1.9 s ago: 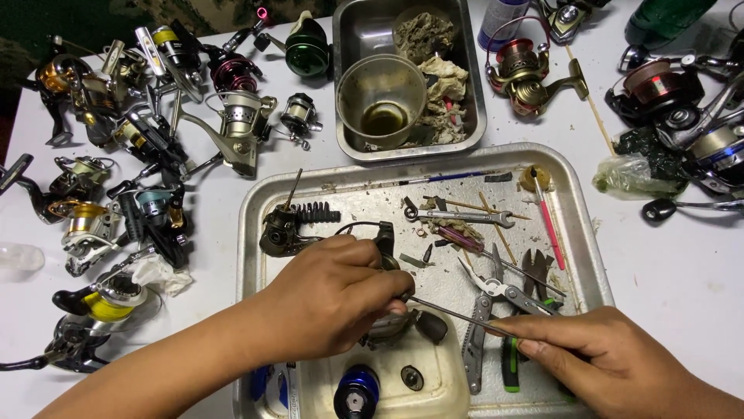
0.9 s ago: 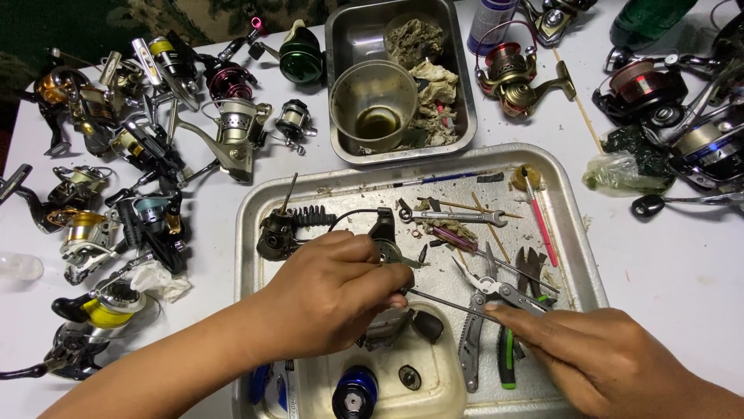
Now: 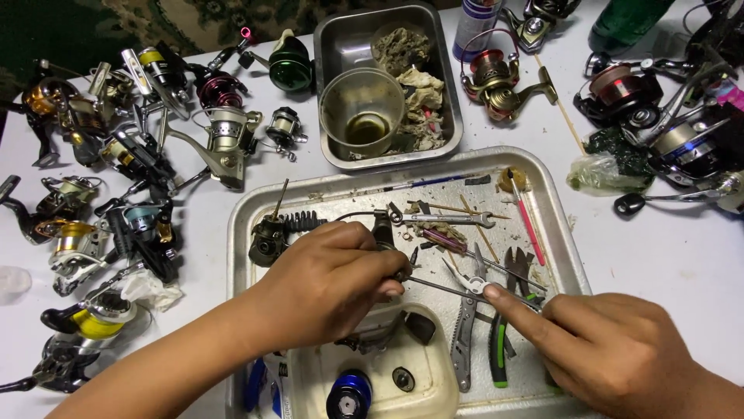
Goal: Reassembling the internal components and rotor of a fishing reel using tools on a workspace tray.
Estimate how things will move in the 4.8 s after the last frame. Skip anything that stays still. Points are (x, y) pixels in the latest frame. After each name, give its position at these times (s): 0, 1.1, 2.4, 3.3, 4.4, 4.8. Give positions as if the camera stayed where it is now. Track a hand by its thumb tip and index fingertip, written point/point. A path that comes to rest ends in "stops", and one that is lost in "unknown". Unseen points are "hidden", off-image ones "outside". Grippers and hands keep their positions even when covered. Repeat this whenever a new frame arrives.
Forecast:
screwdriver with clear and red handle: (488, 300) (426, 253) (445, 250) stops
reel rotor with bail wire: (381, 256) (358, 232) (353, 228) stops
left hand: (401, 287)/(400, 267) (367, 262)/(373, 241) (372, 259)/(372, 235) stops
right hand: (550, 324)/(494, 294) (461, 263)/(454, 237) (429, 253)/(429, 243) (429, 246)/(428, 240) (428, 250)/(421, 242) (427, 249)/(415, 237)

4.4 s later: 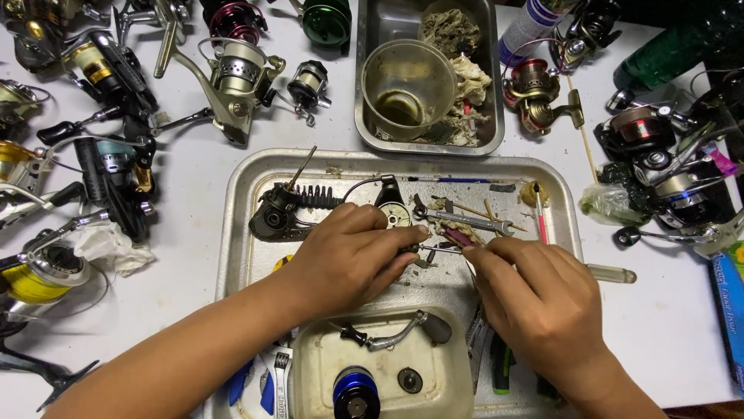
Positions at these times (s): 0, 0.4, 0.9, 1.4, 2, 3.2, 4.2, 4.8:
screwdriver with clear and red handle: (523, 261) (526, 262) (544, 263) (580, 275) (605, 304) (601, 368) (526, 376) (526, 376)
reel rotor with bail wire: (393, 216) (393, 217) (395, 219) (395, 221) (389, 214) (389, 214) (415, 224) (434, 213)
left hand: (413, 256)/(420, 230) (413, 256)/(420, 231) (417, 260)/(422, 236) (417, 263)/(415, 239) (407, 251)/(404, 235) (401, 241)/(396, 223) (419, 253)/(416, 234) (440, 227)/(450, 202)
right hand: (480, 259)/(473, 249) (478, 257)/(469, 243) (467, 261)/(461, 243) (431, 259)/(433, 250) (453, 306)/(448, 303) (577, 285)/(575, 252) (486, 271)/(485, 230) (441, 243)/(445, 190)

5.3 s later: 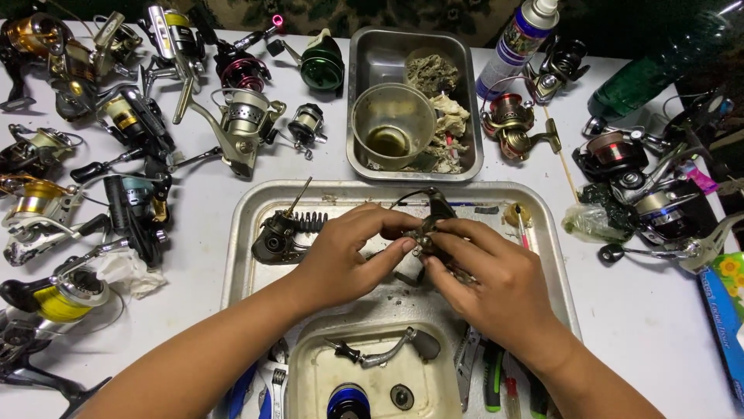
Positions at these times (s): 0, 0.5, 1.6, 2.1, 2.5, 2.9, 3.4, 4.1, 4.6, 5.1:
reel rotor with bail wire: (435, 239) (438, 248) (432, 250) (428, 256) (430, 256) stops
small metal roller bearing: hidden (415, 242) (405, 229) (393, 215) (393, 206) (393, 210) (383, 202) (387, 200) (387, 198) (377, 191)
left hand: (410, 246)/(420, 224) (405, 243)/(414, 235) (397, 228)/(408, 220) (387, 214)/(386, 208) (393, 220)/(399, 198) (397, 224)/(399, 203) (383, 210)/(393, 197) (390, 212)/(391, 197) (384, 209)/(388, 194) (374, 196)/(386, 185)
right hand: (430, 256)/(431, 239) (426, 266)/(430, 253) (423, 271)/(429, 257) (420, 276)/(427, 258) (422, 275)/(428, 256) (423, 274)/(430, 254) stops

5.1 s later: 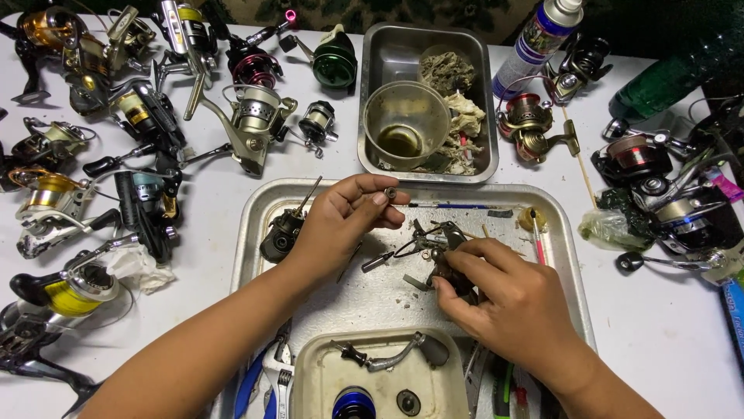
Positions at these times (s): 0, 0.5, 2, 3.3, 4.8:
reel rotor with bail wire: (448, 260) (448, 260) (460, 255) (446, 256) (427, 256)
small metal roller bearing: (389, 193) (390, 194) hidden (402, 139) (402, 139)
left hand: (385, 198)/(398, 186) (386, 199)/(399, 188) (404, 135)/(400, 129) (437, 257)/(450, 205) (428, 263)/(432, 207)
right hand: (438, 277)/(446, 259) (439, 276)/(445, 260) (449, 270)/(454, 251) (468, 253)/(455, 246) (544, 296)/(541, 286)

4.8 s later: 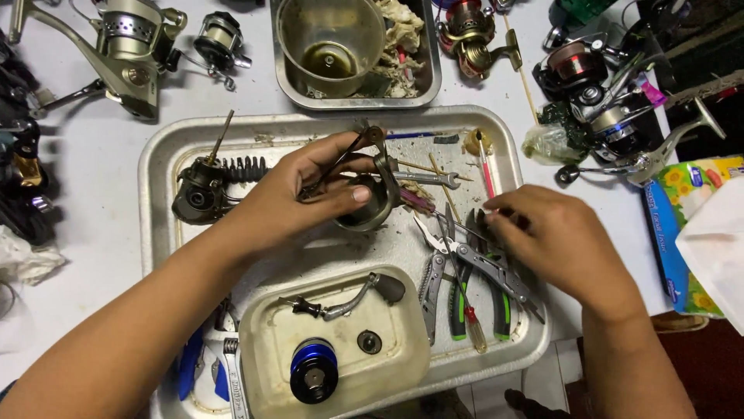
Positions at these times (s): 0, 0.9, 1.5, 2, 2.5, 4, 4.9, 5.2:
reel rotor with bail wire: (366, 192) (354, 179) (352, 182) (352, 181) (360, 199) (363, 209) stops
thin wooden stick with dark end: (445, 190) (445, 190) (441, 162) (438, 138) (480, 93) (459, 112) (468, 107) (468, 107)
left hand: (367, 199)/(367, 136) (361, 190)/(368, 133) (348, 183)/(342, 128) (353, 184)/(357, 131) (368, 201)/(382, 164) (369, 207)/(385, 165) (368, 207)/(385, 168) (366, 201)/(390, 169)
right hand: (490, 218)/(486, 209) (480, 163)/(474, 152) (420, 162)/(427, 170) (438, 132)/(434, 130) (468, 107)/(466, 91) (431, 127)/(443, 115) (446, 120)/(455, 107) (444, 121)/(457, 105)

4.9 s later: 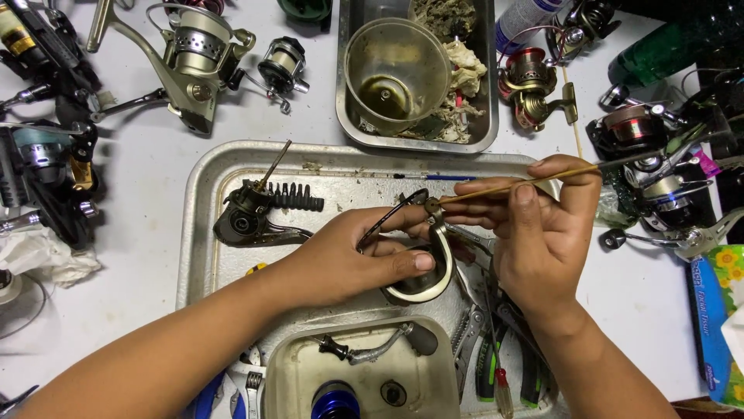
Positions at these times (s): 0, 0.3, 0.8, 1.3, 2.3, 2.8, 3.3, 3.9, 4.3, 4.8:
thin wooden stick with dark end: (546, 177) (547, 177) (541, 209) (516, 235) (517, 204) (519, 203) (514, 210) (514, 229) (490, 256) (480, 261)
left hand: (425, 264)/(439, 217) (424, 258)/(446, 221) (426, 254)/(446, 220) (427, 257)/(443, 219) (434, 262)/(446, 229) (438, 261)/(446, 227) (435, 265)/(420, 205) (433, 252)/(440, 224) (433, 253)/(446, 226) (435, 258)/(440, 231)
right hand: (523, 188)/(534, 176) (520, 189)/(535, 174) (498, 211)/(524, 203) (476, 225)/(494, 219) (476, 212)/(482, 202) (475, 213)/(487, 200) (472, 217)/(477, 212) (468, 224)/(489, 221) (450, 240)/(469, 235) (443, 236)/(460, 235)

